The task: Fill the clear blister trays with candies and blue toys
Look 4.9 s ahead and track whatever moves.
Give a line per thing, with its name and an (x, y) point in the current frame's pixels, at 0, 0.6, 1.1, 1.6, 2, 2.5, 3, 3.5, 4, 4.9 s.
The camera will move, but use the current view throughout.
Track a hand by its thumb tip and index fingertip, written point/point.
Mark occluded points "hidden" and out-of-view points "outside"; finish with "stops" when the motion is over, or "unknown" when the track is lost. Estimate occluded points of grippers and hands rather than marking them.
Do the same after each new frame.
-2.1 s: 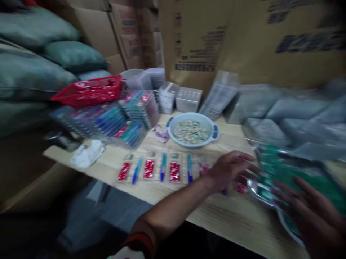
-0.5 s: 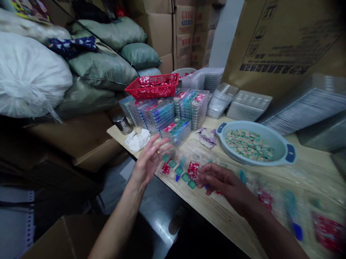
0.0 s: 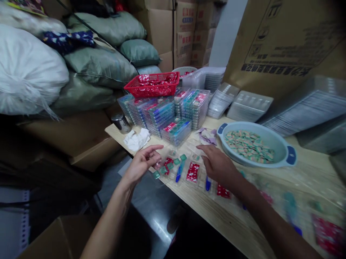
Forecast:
clear six-pocket blister insert: (168, 163) (173, 164) (185, 153) stops
clear six-pocket blister insert: hidden hidden (247, 140) outside outside outside outside outside outside outside
left hand: (165, 158)/(166, 149) (165, 162)/(167, 156) (188, 167)/(186, 155) (323, 164)/(302, 156) outside outside outside outside outside outside
right hand: (204, 159)/(196, 149) (220, 157)/(212, 149) (255, 161)/(243, 156) outside outside outside outside outside outside outside

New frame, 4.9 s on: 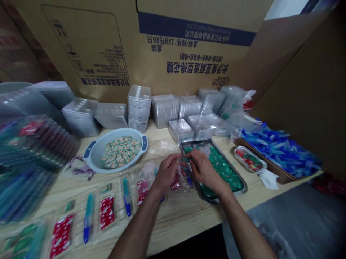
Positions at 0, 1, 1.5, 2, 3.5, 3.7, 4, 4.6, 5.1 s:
clear six-pocket blister insert: (181, 165) (173, 160) (175, 161) (178, 163) (174, 162) (174, 161) (178, 164) (172, 152) (169, 156)
handful of green square candies: (187, 156) (177, 151) (178, 152) (180, 153) (176, 152) (176, 151) (180, 153) (174, 147) (173, 149)
left hand: (181, 161)/(183, 157) (174, 158)/(171, 150) (175, 159)/(172, 151) (177, 161)/(174, 152) (173, 161)/(174, 148) (173, 161)/(174, 149) (177, 161)/(179, 148) (175, 154)/(160, 143) (173, 156)/(165, 149)
right hand: (193, 163)/(185, 161) (198, 148)/(195, 144) (190, 156)/(190, 152) (188, 159)/(187, 158) (182, 160)/(181, 159) (182, 160)/(183, 159) (183, 158)/(184, 158) (185, 151)/(182, 148) (200, 160)/(196, 153)

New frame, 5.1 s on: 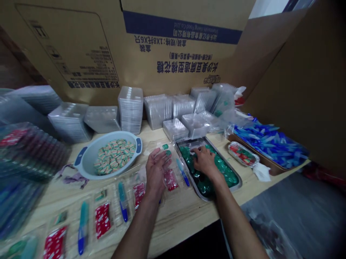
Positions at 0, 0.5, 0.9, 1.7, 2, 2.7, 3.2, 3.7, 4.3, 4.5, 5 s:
clear six-pocket blister insert: (163, 158) (169, 158) (169, 160) (165, 157) (170, 159) (177, 159) (175, 162) (175, 163) stops
handful of green square candies: (167, 150) (174, 151) (172, 152) (170, 153) (175, 153) (181, 154) (178, 154) (179, 157) stops
left hand: (167, 157)/(159, 150) (173, 160)/(168, 151) (169, 159)/(165, 151) (168, 158)/(162, 151) (172, 160)/(167, 150) (175, 159)/(171, 150) (172, 158)/(168, 150) stops
right hand: (195, 158)/(191, 152) (189, 156)/(188, 155) (180, 162)/(178, 160) (176, 163)/(175, 160) (198, 154)/(196, 151) (193, 165)/(187, 157) (191, 174)/(183, 170) (189, 176)/(185, 173) (189, 169)/(186, 167) (189, 172)/(186, 169) (188, 175)/(183, 173)

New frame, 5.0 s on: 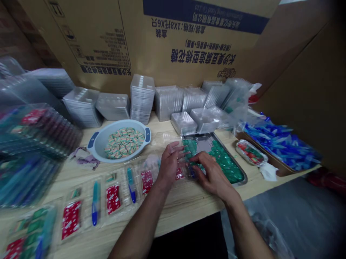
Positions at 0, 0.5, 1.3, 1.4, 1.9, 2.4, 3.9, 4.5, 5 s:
clear six-pocket blister insert: (184, 155) (186, 155) (183, 149) (183, 149) (186, 152) (189, 151) (173, 142) stops
handful of green square candies: (188, 150) (188, 149) (185, 143) (185, 143) (188, 145) (191, 144) (177, 140) stops
left hand: (181, 150)/(178, 143) (184, 150)/(179, 143) (189, 159)/(181, 144) (188, 158)/(181, 144) (190, 152)/(184, 146) (182, 147)/(186, 146) (184, 149)/(173, 141) (185, 150)/(175, 142) (178, 146)/(175, 141)
right hand: (196, 166)/(191, 164) (196, 166)/(192, 162) (193, 162)/(187, 153) (192, 162)/(186, 154) (199, 159)/(192, 154) (193, 159)/(191, 156) (204, 145)/(200, 142) (203, 147)/(201, 143) (194, 159)/(187, 155)

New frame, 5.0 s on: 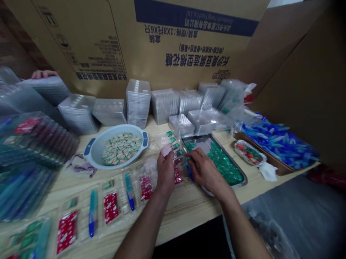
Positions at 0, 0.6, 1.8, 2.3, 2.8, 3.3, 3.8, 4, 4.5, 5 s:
clear six-pocket blister insert: (171, 147) (172, 147) (172, 148) (186, 154) (128, 189) (54, 237) (56, 239) (66, 234) (88, 225) (91, 234)
blister tray with red packet and blue toy: (76, 222) (76, 222) (76, 222) (76, 222) (76, 222) (76, 222) (76, 222) (76, 222) (76, 222) (85, 242)
handful of green square candies: (175, 145) (177, 146) (176, 147) (188, 151) (125, 193) (42, 246) (48, 250) (65, 234) (88, 215) (89, 225)
left hand: (176, 149)/(173, 145) (177, 150)/(174, 146) (176, 152)/(173, 147) (183, 155)/(181, 149) (127, 206)/(110, 181) outside/(12, 236) outside outside/(3, 239) (81, 236)/(81, 219) (107, 258)/(91, 229)
right hand: (192, 162)/(185, 158) (189, 162)/(185, 159) (188, 171)/(180, 159) (203, 172)/(198, 159) (146, 222)/(137, 200) outside/(89, 249) (66, 226)/(81, 220) (71, 207)/(73, 204) (95, 200)/(96, 196) (89, 206)/(86, 201)

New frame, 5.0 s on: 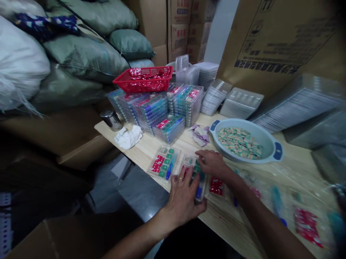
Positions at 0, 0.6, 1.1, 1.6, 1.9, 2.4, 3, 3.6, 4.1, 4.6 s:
clear six-pocket blister insert: (164, 163) hidden hidden (178, 173) (179, 174) (169, 122) (169, 118) stops
clear six-pocket blister insert: (193, 176) (165, 161) (178, 165) (178, 168) (179, 170) (169, 118) (169, 114) stops
blister tray with red packet and blue toy: (163, 163) (163, 163) (163, 163) (178, 174) (179, 175) (169, 124) (169, 119) stops
blister tray with red packet and blue toy: (192, 178) (164, 164) (177, 167) (178, 170) (179, 171) (169, 119) (169, 115) stops
handful of green square candies: (197, 171) (168, 157) (179, 165) (180, 168) (182, 170) (171, 117) (169, 117) hidden hidden hidden
left hand: (204, 203)/(200, 175) (171, 179)/(170, 161) (185, 189)/(176, 161) (173, 164)/(169, 157) (175, 165)/(172, 153) (164, 116)/(165, 113) (167, 136)/(171, 125) (254, 184)/(253, 184) (306, 169)/(314, 170) (327, 190)/(327, 185)
right hand: (200, 160)/(196, 154) (209, 157)/(202, 152) (206, 173)/(198, 169) (189, 186)/(187, 173) (188, 184)/(187, 167) (174, 130)/(174, 124) (199, 148)/(196, 142) outside outside outside

